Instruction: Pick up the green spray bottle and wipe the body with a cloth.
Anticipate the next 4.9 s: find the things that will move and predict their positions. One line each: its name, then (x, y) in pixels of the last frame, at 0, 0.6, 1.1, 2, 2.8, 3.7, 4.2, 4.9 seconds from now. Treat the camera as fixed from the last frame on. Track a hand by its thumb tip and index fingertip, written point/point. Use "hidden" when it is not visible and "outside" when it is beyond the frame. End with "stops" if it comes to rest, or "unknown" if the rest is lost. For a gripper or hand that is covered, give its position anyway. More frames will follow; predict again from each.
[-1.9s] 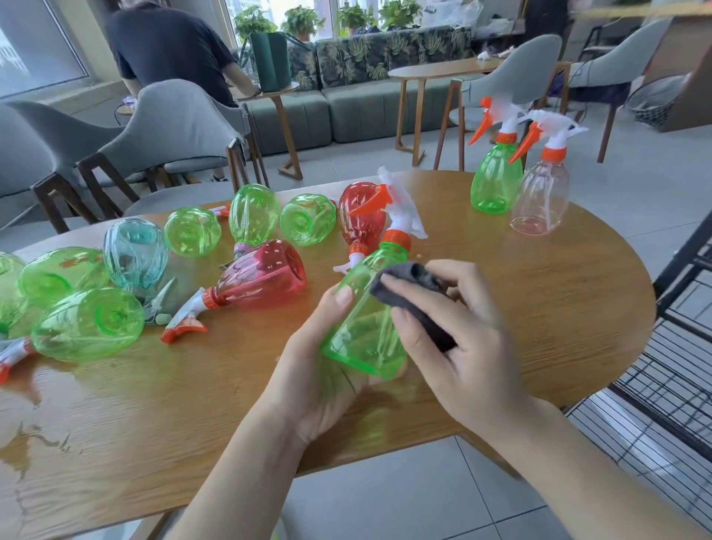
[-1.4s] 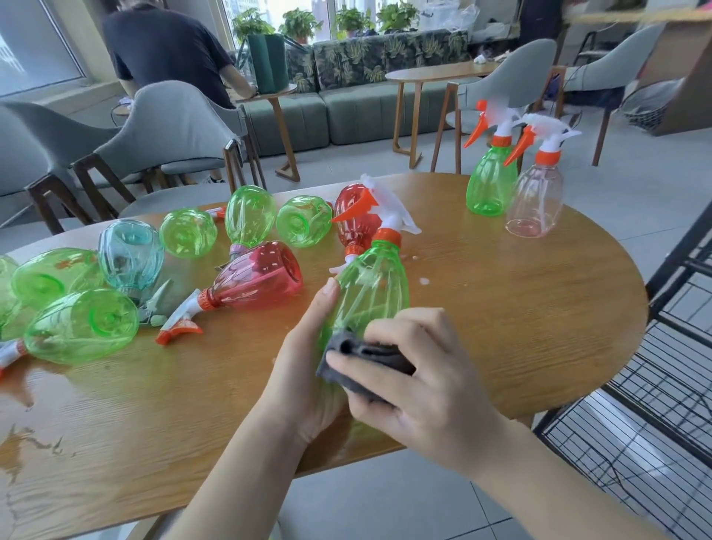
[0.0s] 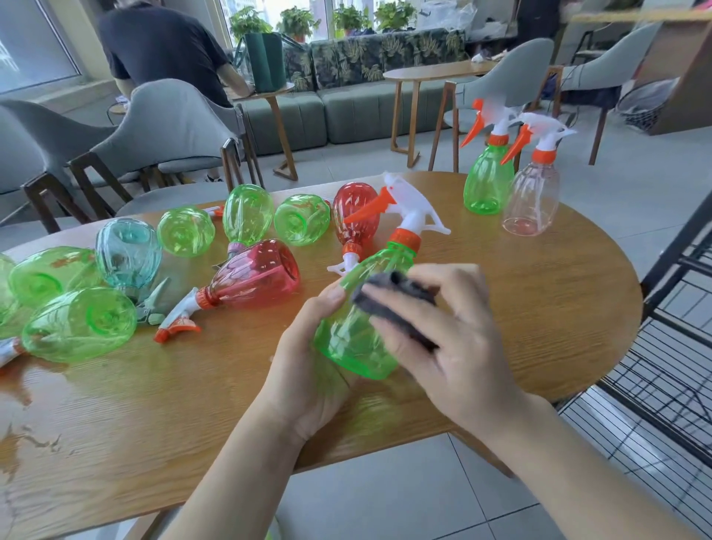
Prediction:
dark gray cloth: (395, 301) (409, 291) (390, 313) (372, 347) (427, 286) (381, 359) (434, 291) (418, 297)
left hand: (355, 289)/(389, 281) (352, 286)/(377, 285) (346, 285)/(390, 284) (347, 279)/(377, 298) (352, 290)/(393, 286) (337, 279)/(386, 287) (367, 300)/(393, 278) (366, 298)/(391, 282)
right hand: (381, 304)/(373, 275) (395, 297)/(384, 270) (384, 308)/(373, 285) (360, 345)/(346, 324) (410, 287)/(401, 261) (368, 356)/(351, 336) (440, 260)/(425, 244) (423, 263)/(415, 259)

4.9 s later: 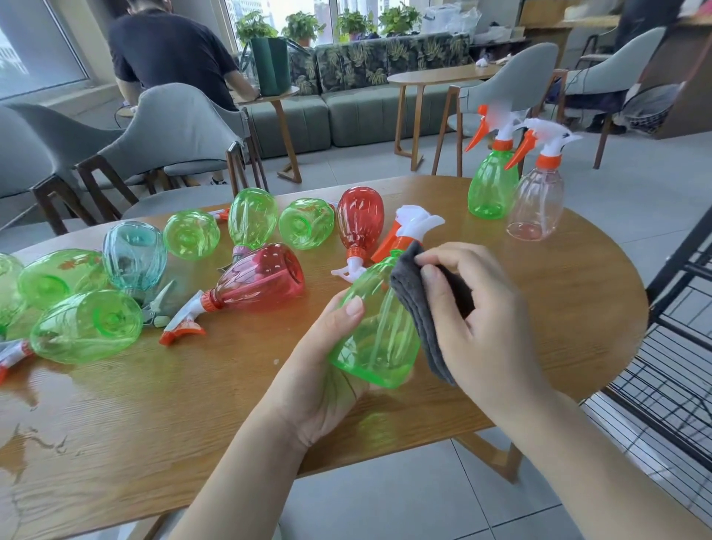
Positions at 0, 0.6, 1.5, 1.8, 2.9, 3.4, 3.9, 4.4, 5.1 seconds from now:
green spray bottle: (380, 317) (372, 312) (375, 306) (373, 319) (383, 326) (371, 311) (379, 328) (368, 321) (370, 327)
dark gray cloth: (423, 303) (418, 309) (379, 359) (422, 291) (441, 290) (396, 343) (437, 291) (406, 329) (423, 296)
left hand: (371, 303)/(395, 287) (360, 291)/(382, 288) (350, 285)/(393, 298) (361, 294)/(395, 287) (369, 307)/(404, 292) (365, 291)/(393, 299) (363, 302)/(403, 292) (370, 299)/(398, 297) (356, 300)/(401, 294)
right hand: (428, 269)/(420, 264) (397, 299)/(396, 289) (365, 350)/(359, 332) (409, 287)/(402, 271) (430, 279)/(419, 255) (382, 335)/(371, 313) (424, 282)/(415, 258) (388, 322)/(381, 298) (410, 294)/(405, 264)

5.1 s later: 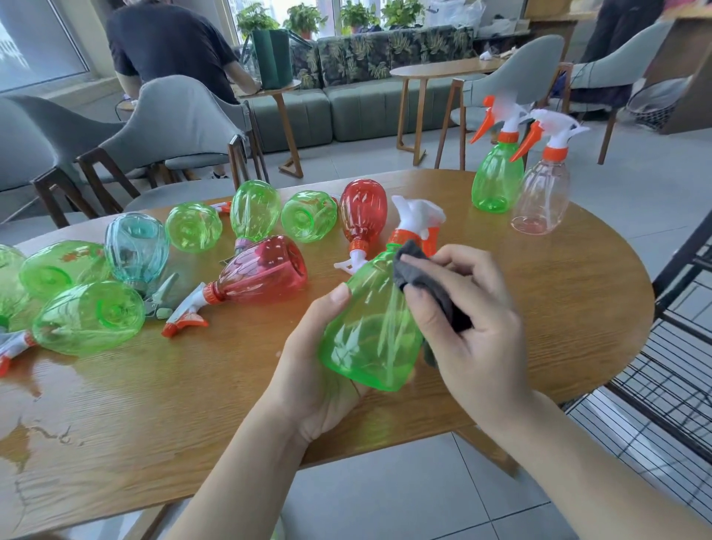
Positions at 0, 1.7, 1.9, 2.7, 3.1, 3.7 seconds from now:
green spray bottle: (375, 318) (381, 320) (373, 296) (381, 313) (372, 299) (371, 304)
dark gray cloth: (428, 287) (432, 286) (431, 286) (425, 285) (375, 359) (411, 298)
left hand: (361, 290)/(405, 285) (368, 291)/(388, 289) (337, 283)/(367, 288) (367, 291)/(384, 289) (347, 278)/(396, 304) (370, 289)/(375, 277)

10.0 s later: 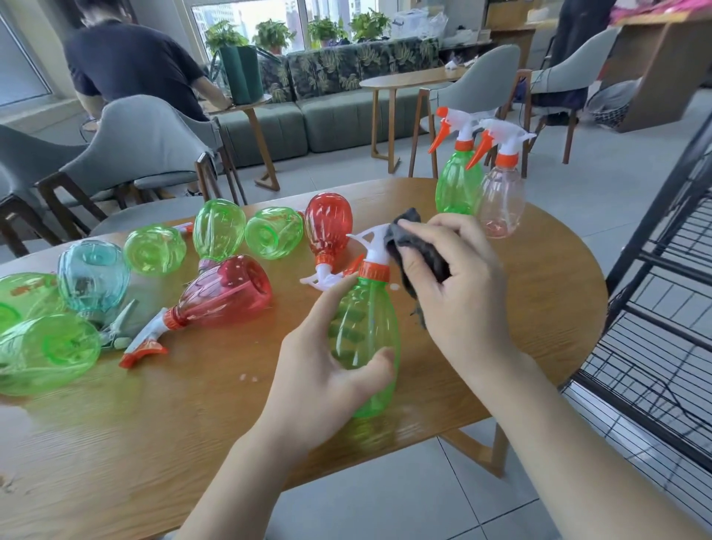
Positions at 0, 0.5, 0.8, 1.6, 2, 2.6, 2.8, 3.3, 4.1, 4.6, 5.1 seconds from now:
green spray bottle: (365, 332) (356, 334) (352, 335) (345, 332) (344, 333) (352, 325) (358, 329) (356, 330) (351, 312) (380, 326) (372, 317)
dark gray cloth: (416, 254) (408, 269) (404, 270) (409, 289) (416, 295) (436, 256) (436, 263) (430, 280) (396, 319) (430, 310) (411, 283)
left hand: (389, 361)/(371, 283) (381, 361)/(359, 284) (379, 358)/(355, 286) (370, 356)/(347, 282) (365, 359)/(347, 285) (378, 365)/(362, 273) (376, 374)/(366, 274) (375, 376)/(361, 278) (354, 370)/(347, 278) (429, 353)/(371, 266) (414, 350)/(371, 271)
right hand: (414, 244)/(411, 221) (400, 261)/(400, 243) (396, 264)/(397, 243) (417, 229)/(398, 229) (413, 248)/(395, 245) (439, 217)/(436, 204) (430, 234)/(420, 233) (427, 239)/(416, 229) (380, 270)/(386, 284) (399, 263)/(396, 262) (404, 266)/(390, 270)

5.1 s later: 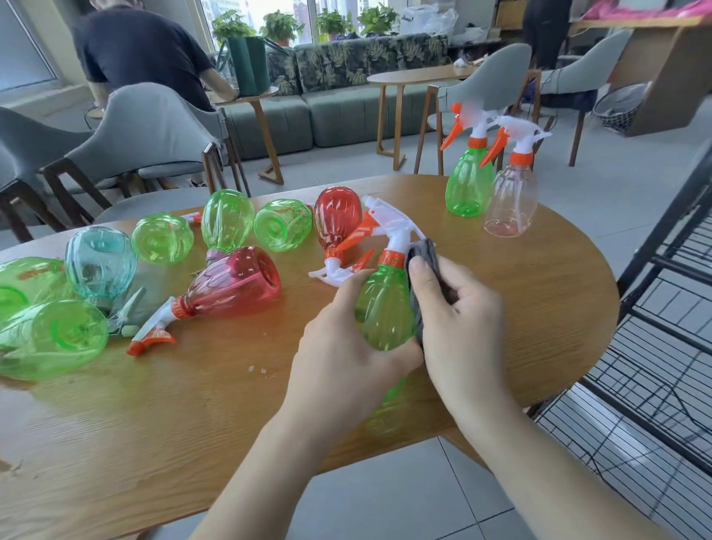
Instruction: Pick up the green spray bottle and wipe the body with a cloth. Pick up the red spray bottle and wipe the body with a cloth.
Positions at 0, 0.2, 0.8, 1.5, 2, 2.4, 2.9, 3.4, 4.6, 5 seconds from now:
green spray bottle: (386, 312) (388, 312) (386, 312) (403, 332) (391, 317) (386, 317) (442, 265) (445, 193) (421, 195) (421, 195)
dark gray cloth: (426, 278) (427, 273) (426, 282) (394, 251) (419, 254) (434, 266) (506, 293) (505, 281) (336, 374) (250, 406)
left hand: (428, 346)/(384, 266) (437, 349)/(386, 264) (424, 350)/(382, 259) (429, 350)/(392, 287) (412, 354)/(390, 265) (407, 354)/(381, 267) (467, 288)/(416, 226) (466, 213)/(418, 183) (244, 319)/(239, 286) (156, 342)/(165, 333)
right hand: (420, 261)/(404, 265) (414, 263)/(416, 244) (418, 281)/(407, 263) (389, 244)/(385, 230) (416, 251)/(408, 236) (426, 262)/(424, 246) (501, 256)/(502, 248) (499, 245)/(499, 239) (310, 324)/(299, 315) (217, 354)/(207, 350)

